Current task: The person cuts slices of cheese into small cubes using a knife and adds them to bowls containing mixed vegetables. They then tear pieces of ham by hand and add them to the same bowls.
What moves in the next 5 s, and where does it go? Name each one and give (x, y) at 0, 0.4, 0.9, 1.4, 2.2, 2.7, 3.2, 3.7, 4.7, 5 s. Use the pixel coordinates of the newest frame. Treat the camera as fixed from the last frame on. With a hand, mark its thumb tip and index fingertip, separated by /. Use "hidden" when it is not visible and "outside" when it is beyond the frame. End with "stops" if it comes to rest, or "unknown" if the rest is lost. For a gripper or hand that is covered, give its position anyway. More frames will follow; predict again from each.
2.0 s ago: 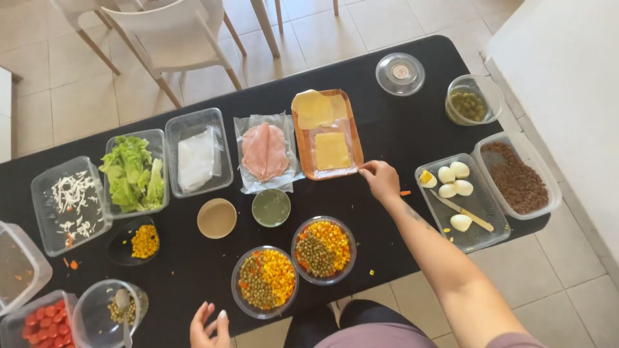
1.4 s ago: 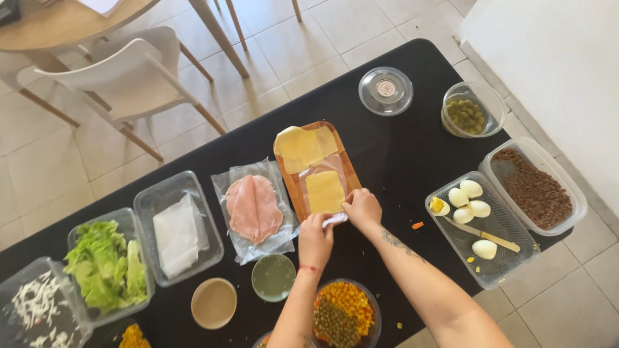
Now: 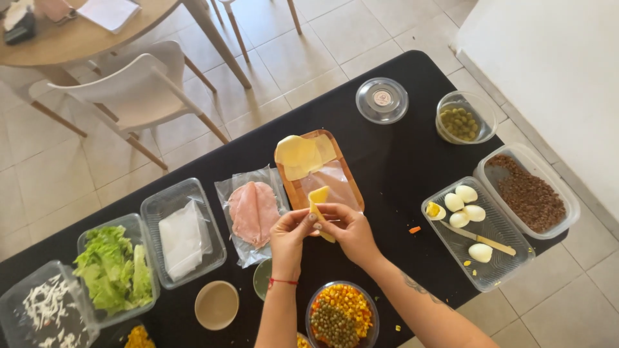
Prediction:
yellow cheese slice: (320, 208) (326, 263) (352, 306) (346, 218) (325, 191) (325, 191) (325, 189) (324, 188) (323, 185) (323, 182)
left hand: (315, 213)/(312, 208) (327, 265)/(323, 259) (333, 316)/(309, 286) (336, 209)/(331, 208) (309, 182)/(307, 179) (320, 204)/(317, 207) (315, 206)/(313, 210) (314, 201)/(314, 198) (318, 197)/(319, 196) (322, 194)/(320, 194)
right hand: (313, 222)/(315, 202) (327, 290)/(324, 265) (352, 297)/(347, 280) (337, 210)/(336, 203) (332, 197)/(327, 191) (343, 210)/(341, 202) (342, 207)/(342, 200) (330, 206)/(333, 200) (334, 196)/(333, 193) (333, 200)/(334, 191)

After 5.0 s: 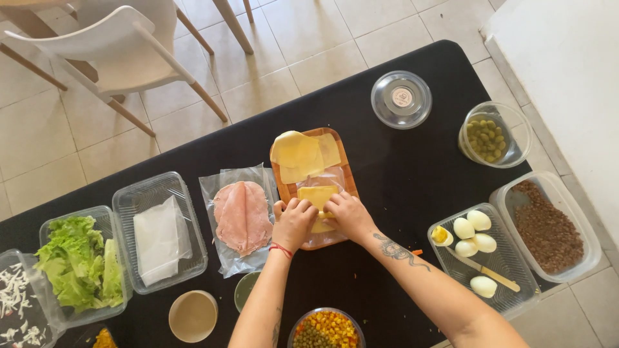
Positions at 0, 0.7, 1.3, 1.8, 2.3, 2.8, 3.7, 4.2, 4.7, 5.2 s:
yellow cheese slice: (317, 199) (317, 195) (318, 188) (317, 178) (322, 165) (333, 235) (330, 228) stops
yellow cheese slice: hidden (323, 204) (323, 204) (323, 204) (323, 204) (323, 204) (320, 200) (321, 200) (318, 196) (316, 189)
left hand: (314, 215)/(313, 216) (313, 210)/(313, 205) (314, 199)/(314, 191) (311, 186)/(309, 183) (312, 225)/(311, 219) (306, 224)/(306, 223) (311, 209)/(313, 206) (315, 215)/(312, 208) (312, 203)/(310, 202) (313, 198)/(312, 196)
right hand: (327, 221)/(328, 212) (327, 206)/(326, 201) (326, 194)/(322, 187) (320, 191)/(318, 179) (331, 174)/(331, 167) (342, 234)/(339, 232) (334, 225)/(333, 224) (332, 218)/(334, 210) (330, 203)/(327, 197) (326, 198)/(324, 195)

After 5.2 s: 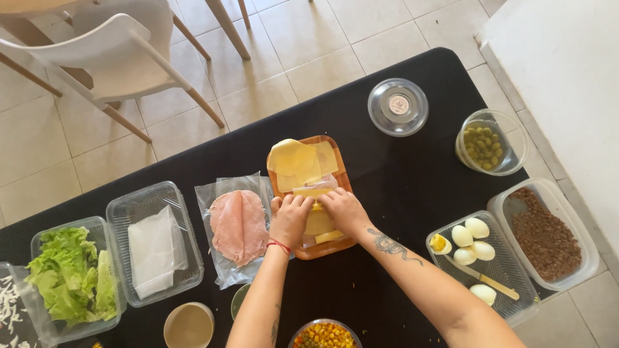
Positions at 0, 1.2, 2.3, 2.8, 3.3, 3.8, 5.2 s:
yellow cheese slice: (314, 200) (307, 179) (324, 238) (328, 230) stops
yellow cheese slice: (318, 222) (318, 222) (316, 209) (319, 189) (315, 208) (312, 206) (310, 194)
left hand: (311, 208)/(310, 206) (312, 223)/(312, 205) (308, 226)/(307, 221) (308, 193)/(312, 191) (312, 221)/(313, 217) (310, 215)/(309, 210) (302, 228)/(307, 198)
right hand: (324, 207)/(323, 204) (319, 188)/(318, 178) (336, 243)/(331, 237) (331, 237)/(329, 227) (325, 219)/(323, 215) (322, 217)/(320, 210) (315, 203)/(316, 198)

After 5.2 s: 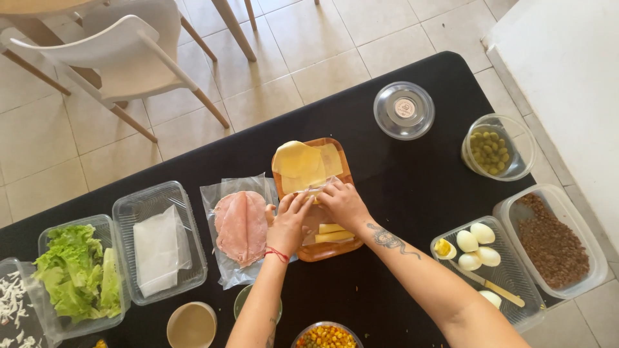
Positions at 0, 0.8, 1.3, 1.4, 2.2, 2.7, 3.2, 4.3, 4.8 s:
yellow cheese slice: (334, 237) (334, 237) (352, 245) (352, 246) outside hidden hidden hidden hidden
yellow cheese slice: (332, 228) (332, 228) (353, 239) (353, 239) outside hidden hidden hidden hidden
yellow cheese slice: (315, 196) (328, 174) (352, 213) (344, 209) (303, 269) outside outside outside outside
small knife with pale handle: (487, 283) (487, 283) (487, 283) (487, 283) (487, 283) (487, 283) (487, 283) (516, 299) outside
left hand: (306, 230)/(312, 199) (314, 225)/(323, 212) (347, 251)/(341, 228) (346, 248)/(339, 227) (290, 313)/(295, 295) outside outside outside outside
right hand: (319, 205)/(320, 200) (337, 182)/(339, 173) (360, 219)/(355, 215) (350, 215)/(344, 212) (315, 279)/(312, 277) outside outside (540, 320)/(528, 307) outside

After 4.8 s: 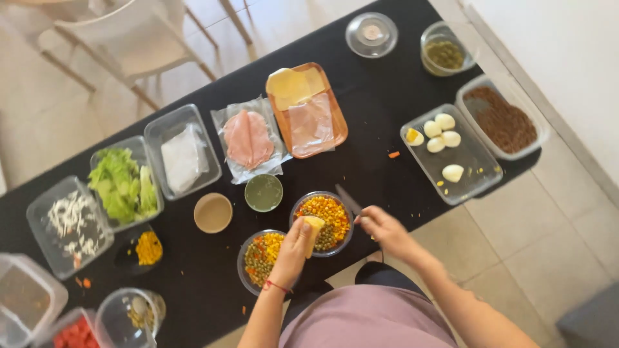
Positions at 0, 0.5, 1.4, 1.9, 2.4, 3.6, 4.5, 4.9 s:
yellow cheese slice: (311, 233) (331, 244) (320, 248) (325, 240) stops
small knife with pale handle: (356, 209) (331, 231) (329, 232) (329, 226) (330, 226) (330, 225) (334, 227) (336, 236)
left hand: (305, 223)/(316, 223) (333, 244)/(334, 251) (326, 228)/(322, 226) (326, 222)/(322, 222) (327, 226)/(325, 234) (329, 223)/(324, 227) (331, 226)/(326, 228) (325, 224)/(323, 223)
right hand: (364, 218)/(358, 219) (330, 245)/(336, 252) (331, 234)/(335, 259) (326, 237)/(334, 249) (332, 232)/(336, 257) (328, 234)/(340, 253) (337, 229)/(334, 253) (343, 228)/(345, 255)

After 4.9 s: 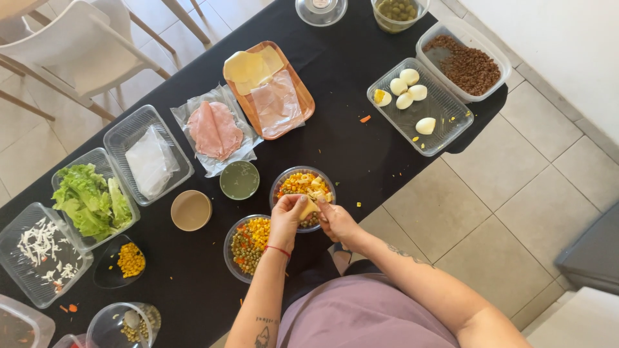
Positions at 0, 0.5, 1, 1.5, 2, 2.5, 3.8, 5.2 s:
yellow cheese slice: (308, 208) (306, 210) (307, 205) (306, 205) (309, 203) (309, 202) (311, 202) (318, 197)
small knife with pale handle: (315, 203) (309, 195) (313, 196) (311, 198) (311, 193) (312, 200) (312, 193) (328, 215)
right hand: (320, 193)/(328, 219) (309, 202)/(316, 226) (308, 210)/(315, 214) (311, 195)/(318, 218) (309, 210)/(317, 215) (315, 198)/(320, 222) (311, 203)/(319, 219) (331, 178)/(317, 215)

